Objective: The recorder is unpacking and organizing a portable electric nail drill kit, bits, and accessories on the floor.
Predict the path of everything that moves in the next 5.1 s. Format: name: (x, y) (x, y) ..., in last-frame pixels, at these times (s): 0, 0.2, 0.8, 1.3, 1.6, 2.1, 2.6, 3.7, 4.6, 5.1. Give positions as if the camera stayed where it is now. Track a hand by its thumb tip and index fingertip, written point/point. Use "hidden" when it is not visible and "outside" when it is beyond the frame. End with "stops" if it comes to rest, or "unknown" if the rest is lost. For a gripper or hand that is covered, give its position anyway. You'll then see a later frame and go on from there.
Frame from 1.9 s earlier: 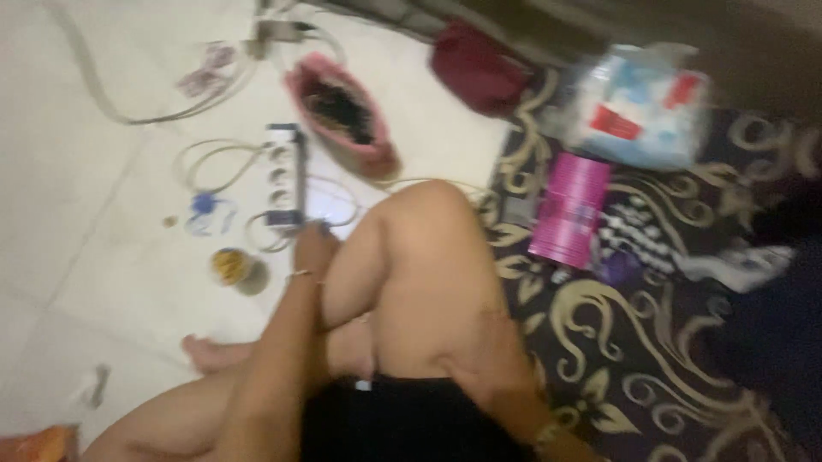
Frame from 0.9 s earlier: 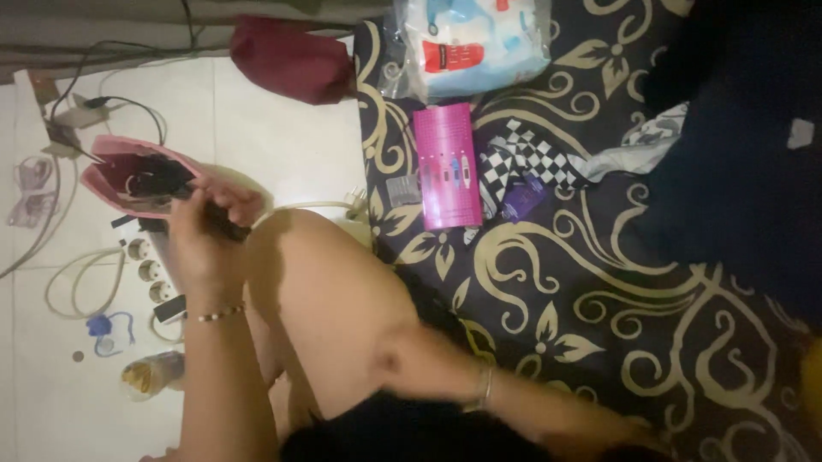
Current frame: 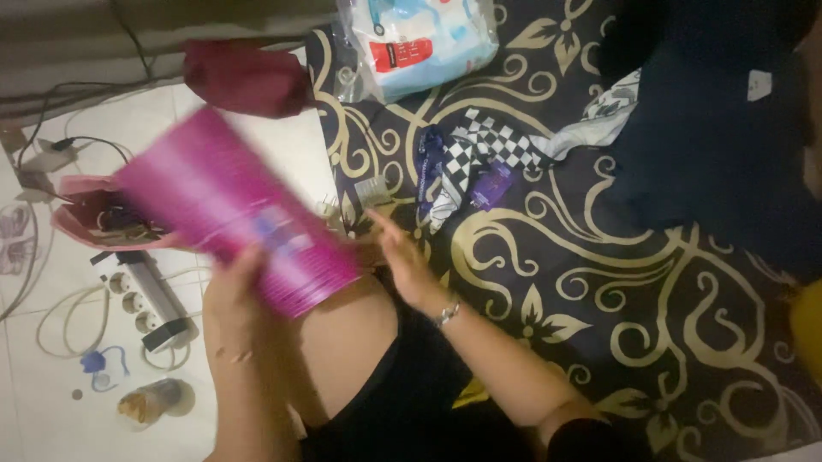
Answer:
magenta nail drill box: (238, 212) (132, 277) (179, 324) outside (146, 431) outside outside outside stops
small clear case of drill bits: (371, 191) (371, 191) (360, 189) (176, 355) (180, 350) (120, 398) (70, 437) stops
left hand: (256, 248)/(241, 222) (149, 314)/(164, 276) (187, 339)/(184, 314) outside (143, 436)/(161, 428) outside outside outside outside outside
right hand: (381, 238)/(377, 209) (380, 208)/(386, 182) (356, 194)/(361, 175) (133, 410)/(122, 396) (149, 415)/(146, 403) (198, 369)/(186, 373) unknown

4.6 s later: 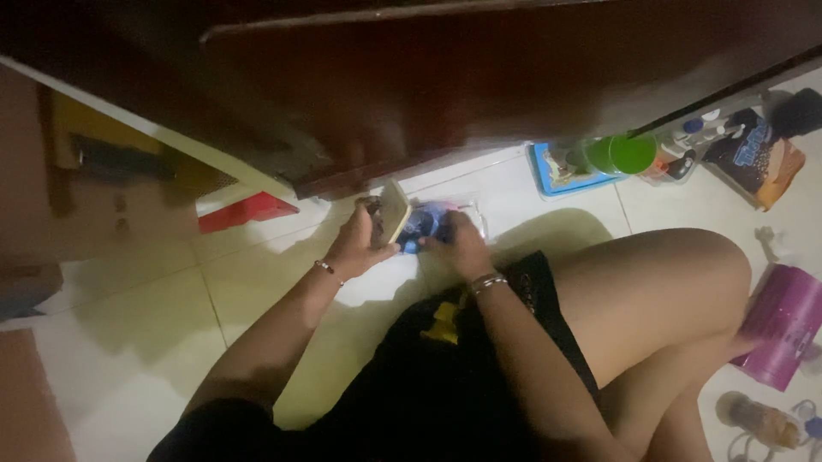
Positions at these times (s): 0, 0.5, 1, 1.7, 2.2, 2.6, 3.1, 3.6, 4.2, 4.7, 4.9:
black bundled USB cable: hidden hidden hidden (377, 222) (376, 192) (366, 214) (447, 252) outside outside outside outside
pink nail drill in clear tray: (460, 218) (460, 218) (460, 218) (437, 211) (436, 213) (443, 229) (595, 302) outside outside outside outside
small white spiral notebook: (393, 213) (350, 209) (337, 217) (307, 256) (307, 256) (307, 256) hidden hidden hidden hidden hidden
blue lanyard with card: (424, 226) (399, 219) (374, 251) (361, 289) (361, 289) (361, 289) (361, 289) (361, 289) hidden hidden hidden
left hand: (397, 247)/(374, 199) (361, 246)/(341, 196) (347, 257)/(329, 217) (391, 238)/(378, 220) (395, 196)/(379, 196) (389, 223)/(390, 211) (491, 254)/(477, 225) outside outside outside outside
right hand: (425, 238)/(443, 216) (437, 210)/(431, 215) (401, 273)/(396, 262) (498, 212)/(503, 204) (486, 218)/(496, 209) (497, 225)/(507, 203) (680, 298)/(711, 270) outside outside outside outside

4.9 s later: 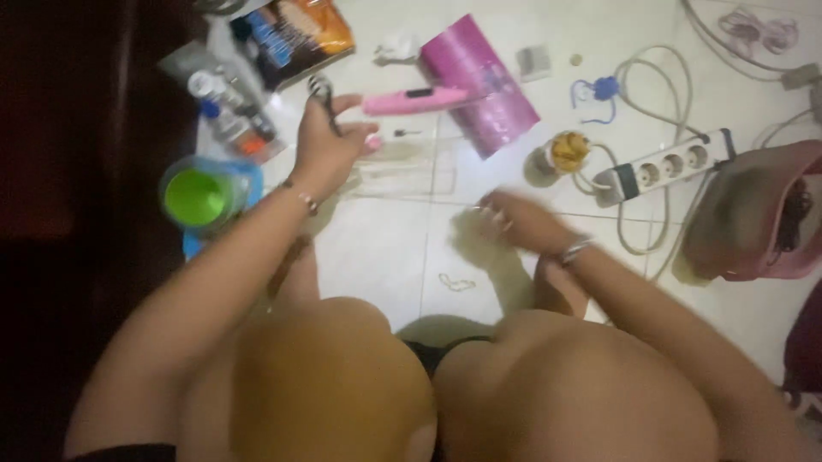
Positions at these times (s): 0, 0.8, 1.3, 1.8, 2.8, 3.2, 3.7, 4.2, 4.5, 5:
black bundled USB cable: (326, 105) (439, 5) (543, 6) outside (538, 28) (523, 54) (568, 43) (659, 49) (624, 105) (613, 104)
pink nail drill in clear tray: (417, 126) (498, 74) (581, 80) (592, 76) (565, 88) (560, 113) (570, 90) (591, 95) (577, 101) (573, 101)
small thin chain: (456, 282) (475, 235) hidden hidden hidden hidden hidden hidden hidden hidden
left hand: (366, 129)/(346, 98) (431, 48)/(423, 16) (506, 71)/(492, 40) (517, 69)/(515, 43) (515, 78)/(513, 57) (503, 104)/(492, 89) (521, 76)/(518, 79) (566, 98)/(573, 66) (523, 123)/(537, 73) (514, 123)/(525, 71)
right hand: (493, 222)/(486, 205) (503, 248)/(507, 242) (562, 213)/(563, 212) (569, 186)/(572, 189) (541, 170)/(546, 154) (541, 200)/(535, 177) (568, 99)/(575, 66) (637, 88)/(633, 89) (607, 136)/(611, 140) (599, 144)/(590, 139)

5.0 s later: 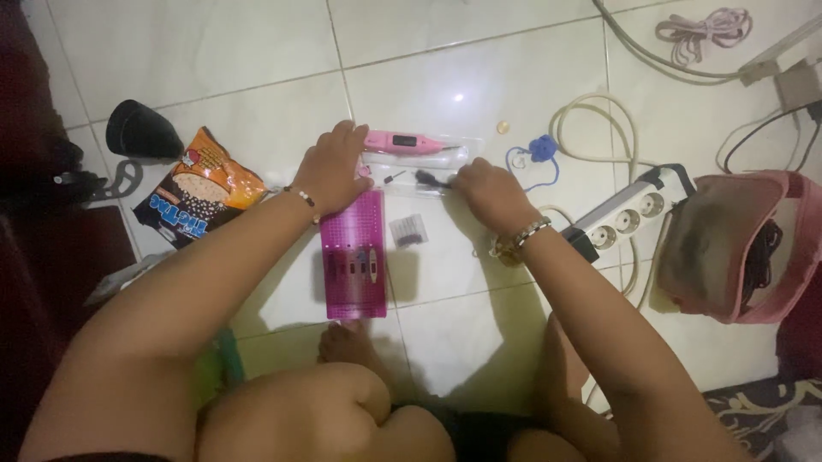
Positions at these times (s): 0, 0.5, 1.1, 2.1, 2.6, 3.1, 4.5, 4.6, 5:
black bundled USB cable: (434, 181) (445, 186) (445, 186) (445, 186) (465, 171) (451, 125) (387, 98) stops
magenta nail drill box: (353, 255) (357, 258) (354, 265) (349, 284) (399, 245) (291, 126) (338, 189) (341, 187) (319, 181)
small clear case of drill bits: (408, 231) (414, 229) (449, 199) (484, 206) (492, 208) (456, 184) (426, 154) (428, 143) (391, 130)
pink nail drill in clear tray: (417, 158) (425, 164) (425, 164) (425, 164) (457, 132) (469, 88) outside stops
left hand: (368, 187)/(364, 129) (397, 224)/(351, 146) (385, 236)/(355, 175) (365, 191)/(358, 197) (352, 175)/(361, 194) (257, 163)/(256, 167) (345, 247)/(290, 233) (346, 249)/(294, 232) (344, 240)/(299, 228)
right hand: (465, 190)/(455, 185) (429, 230)/(423, 220) (429, 222)/(439, 193) (489, 176)/(489, 181) (493, 196)/(493, 197) (464, 159)/(460, 172) (503, 156)/(522, 165) (499, 143)/(518, 150) (446, 141)/(459, 119)

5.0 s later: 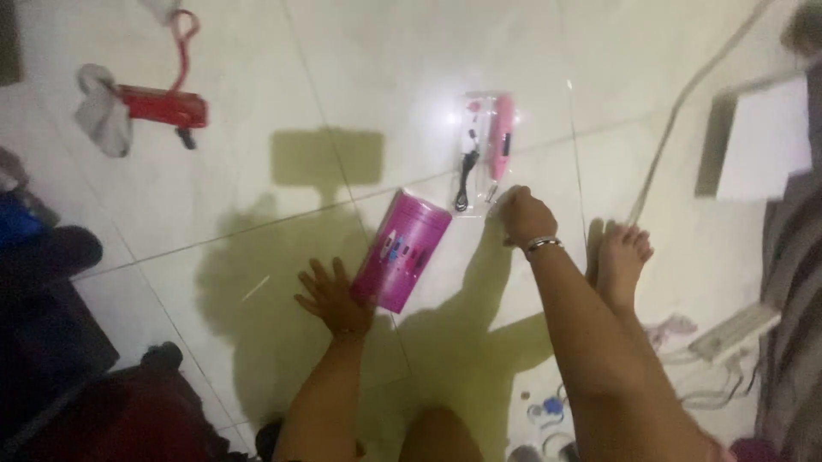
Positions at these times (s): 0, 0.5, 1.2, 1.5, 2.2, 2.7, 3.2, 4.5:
black bundled USB cable: (465, 181) (465, 181) (465, 181) (465, 181) (436, 207) (426, 231) hidden (738, 179)
magenta nail drill box: (402, 250) (408, 285) (426, 238) (465, 179) outside stops
small clear case of drill bits: (515, 253) (493, 248) hidden hidden (545, 240) stops
pink nail drill in clear tray: (488, 150) (488, 150) (488, 150) (488, 150) (546, 216) (497, 253) (583, 278) (727, 207)
clear round jar with green contents: hidden hidden (816, 314) (816, 314) (816, 314) (717, 180) (720, 161) (668, 222)
red plastic clip: hidden hidden hidden outside outside (710, 184) (712, 165) (662, 233)
left hand: (374, 281)/(330, 259) (369, 310)/(335, 271) (319, 276)/(287, 263) (349, 252)/(312, 246) (389, 206)/(363, 214) (381, 226)/(354, 232) (461, 211)/(433, 200) (638, 198)/(633, 190)
right hand: (503, 218)/(520, 201) (483, 230)/(495, 223) (467, 262)/(464, 245) (465, 270)/(462, 250) (599, 176)/(600, 168) (708, 193)/(682, 190) (700, 176)/(680, 176) (661, 240)/(671, 210)

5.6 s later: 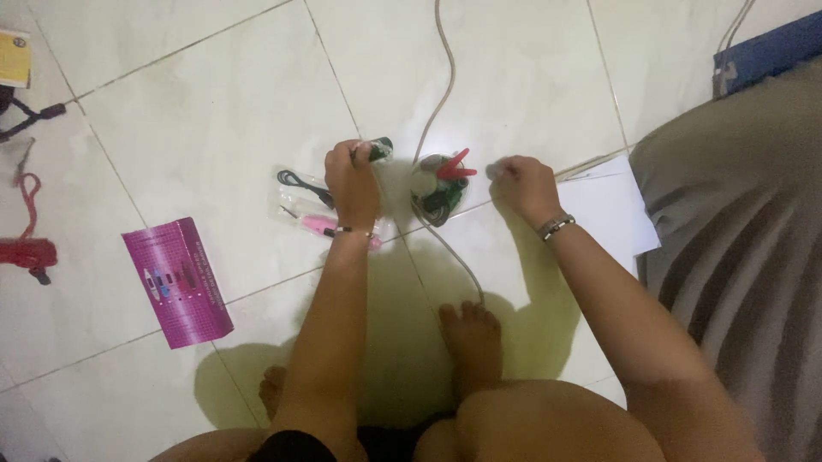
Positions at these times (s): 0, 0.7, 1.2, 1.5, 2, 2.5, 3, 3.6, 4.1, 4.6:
clear round jar with green contents: (439, 187) (439, 187) (442, 179) (434, 187) (432, 188) (433, 183) (438, 186) (451, 187) (457, 192) (463, 192)
red plastic clip: (455, 167) (471, 165) (497, 158) (520, 151) (520, 151) (520, 151) (520, 151) (520, 151) (520, 151) hidden
small translucent white container: (424, 182) (424, 182) (425, 168) (425, 160) (426, 162) (477, 128) (481, 162) (476, 139) (476, 139) hidden
dark coiled cable: (437, 205) (437, 205) (437, 205) (430, 203) (427, 202) (420, 202) (422, 204) (422, 226) (441, 249) (438, 239)
left hand: (363, 143)/(359, 147) (399, 151)/(373, 126) (423, 178)/(404, 185) (420, 189)/(407, 188) (416, 187)/(403, 180) (411, 195)/(400, 183) (413, 197)/(403, 186) (416, 217)/(410, 205) (439, 242)/(432, 232) (431, 230)/(432, 216)
right hand: (499, 169)/(502, 167) (478, 167)/(477, 159) (487, 156)/(487, 140) (435, 183)/(427, 166) (443, 176)/(438, 172) (476, 135)/(471, 122) (491, 172)/(485, 154) (450, 214)/(450, 173) (459, 212)/(465, 165) (476, 195)/(488, 183)

